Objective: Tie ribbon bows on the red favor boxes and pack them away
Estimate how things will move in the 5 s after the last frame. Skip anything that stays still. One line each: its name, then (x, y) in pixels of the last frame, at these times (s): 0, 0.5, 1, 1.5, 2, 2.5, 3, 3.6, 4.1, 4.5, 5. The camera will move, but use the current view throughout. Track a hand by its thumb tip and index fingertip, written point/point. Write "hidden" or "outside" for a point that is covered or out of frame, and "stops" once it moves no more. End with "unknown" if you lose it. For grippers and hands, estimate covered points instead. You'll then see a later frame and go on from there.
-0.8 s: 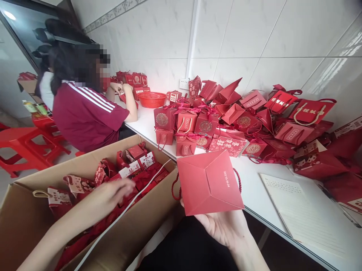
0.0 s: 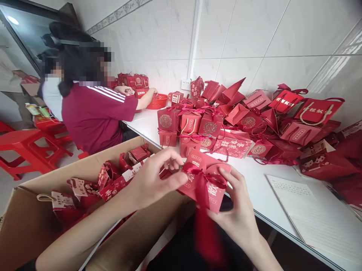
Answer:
red favor box with ribbon bow: (204, 181) (211, 181) (213, 188) (216, 186) (208, 184) (215, 179) (214, 181) (206, 176) (212, 179) (216, 184) (206, 191)
left hand: (186, 169)/(181, 166) (208, 199)/(210, 203) (222, 205)/(199, 171) (217, 214)/(233, 222) (177, 139)/(182, 146) (191, 144)/(193, 150) (192, 144)/(203, 150) (188, 161)/(188, 155) (205, 209)/(218, 207) (216, 229)/(228, 228) (198, 153)/(203, 160)
right hand: (202, 203)/(219, 170) (205, 201)/(230, 173) (210, 207)/(241, 182) (210, 207)/(246, 184) (232, 178)/(210, 173) (221, 174)/(200, 173) (224, 173)/(200, 173) (202, 196)/(223, 169) (205, 200)/(234, 176) (208, 207)/(244, 183) (223, 181)/(195, 183)

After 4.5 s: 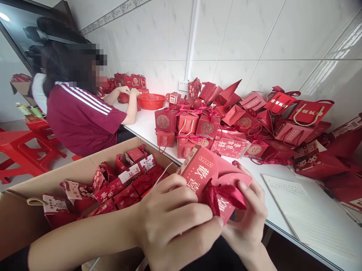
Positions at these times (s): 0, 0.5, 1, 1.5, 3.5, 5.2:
red favor box with ribbon bow: (214, 184) (203, 191) (207, 192) (209, 189) hidden hidden
black and clear pen: (341, 208) (341, 208) hidden hidden hidden (331, 189)
left hand: (214, 230)/(226, 229) (196, 154)/(201, 161) (202, 157)/(201, 171) (206, 186)/(205, 158) unknown
right hand: (206, 208)/(241, 183) (221, 182)/(193, 184) (217, 184)/(193, 184) (214, 183)/(194, 182) unknown

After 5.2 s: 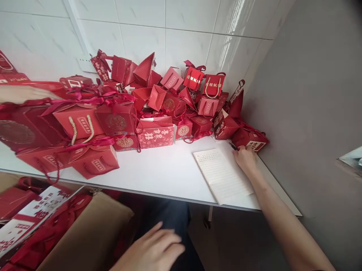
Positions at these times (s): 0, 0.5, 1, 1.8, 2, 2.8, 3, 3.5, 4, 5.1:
red favor box with ribbon bow: (249, 140) (249, 140) (249, 140) (249, 140) (249, 140) (246, 139) (244, 139) (239, 125) (189, 132) (168, 163)
black and clear pen: (234, 148) (236, 154) (238, 154) (242, 152) (242, 151) (223, 161) stops
right hand: (234, 151)/(238, 149) (234, 148)/(230, 141) (223, 142)/(221, 148) (219, 151)/(225, 156) (220, 149)/(227, 155) (251, 136)/(260, 131) (246, 136)/(255, 136) (229, 135)/(253, 119) (189, 141)/(199, 122) (186, 136)/(180, 147)

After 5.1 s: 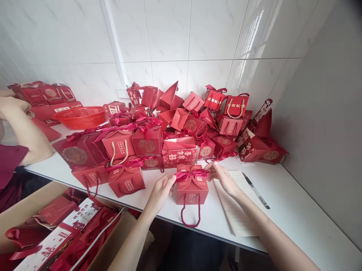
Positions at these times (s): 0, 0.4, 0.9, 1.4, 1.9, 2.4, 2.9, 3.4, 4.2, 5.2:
red favor box with ribbon bow: (192, 186) (191, 186) (191, 187) (181, 203) (182, 197) (183, 207) (183, 207) (186, 211) (186, 207) (184, 213)
left hand: (175, 175)/(170, 187) (175, 177)/(172, 186) (126, 156)/(131, 162) (158, 102)/(170, 118) (182, 179)/(185, 176) (172, 196)/(168, 198) (171, 193)/(161, 206) (171, 197)/(165, 203) (166, 202)/(157, 207) (160, 201)/(150, 207)
right hand: (214, 161)/(205, 171) (202, 167)/(208, 175) (241, 139)/(243, 148) (209, 105)/(199, 127) (189, 178)/(187, 181) (188, 193)/(197, 185) (198, 187)/(203, 187) (199, 196)/(206, 201) (203, 198)/(212, 202) (202, 197)/(213, 204)

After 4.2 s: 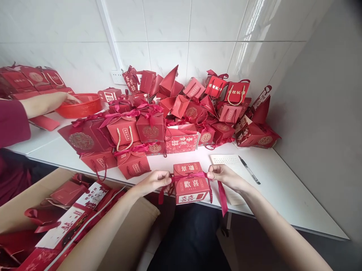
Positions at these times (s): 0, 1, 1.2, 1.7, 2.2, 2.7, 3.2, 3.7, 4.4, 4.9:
red favor box with ribbon bow: (190, 183) (189, 187) (188, 187) (189, 188) (184, 198) (181, 192) (182, 186) (183, 186) (184, 184) (183, 190)
left hand: (173, 179)/(164, 185) (168, 179)/(158, 185) (162, 174)/(154, 181) (140, 160)/(136, 166) (164, 118)/(174, 125) (144, 137)/(137, 154) (173, 177)/(163, 184) (167, 178)/(159, 186) (167, 179)/(156, 184) (168, 172)/(158, 179)
right hand: (205, 175)/(212, 179) (205, 174)/(213, 180) (207, 172)/(216, 178) (238, 151)/(240, 160) (224, 115)/(202, 129) (247, 132)/(244, 159) (194, 181)/(200, 184) (200, 177)/(202, 184) (201, 178)/(205, 185) (183, 172)/(179, 177)

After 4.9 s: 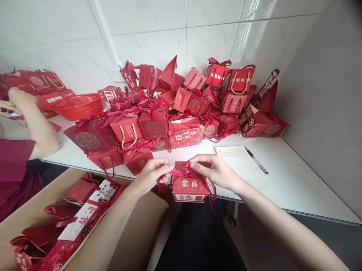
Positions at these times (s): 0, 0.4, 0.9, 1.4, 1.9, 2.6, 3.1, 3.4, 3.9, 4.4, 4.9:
left hand: (174, 166)/(164, 174) (177, 172)/(177, 175) (181, 166)/(184, 172) (185, 161)/(186, 166) (183, 160)/(182, 160) (182, 166)/(179, 173) (183, 169)/(181, 168) (185, 165)/(181, 169) stops
right hand: (190, 165)/(185, 170) (190, 167)/(183, 168) (185, 166)/(182, 165) (182, 168)/(182, 166) (183, 169)/(193, 165) (187, 167)/(189, 167) (190, 166)/(190, 167) (189, 165)/(189, 165) (193, 169)/(192, 168) (187, 173)/(188, 173) (193, 170)/(193, 173)

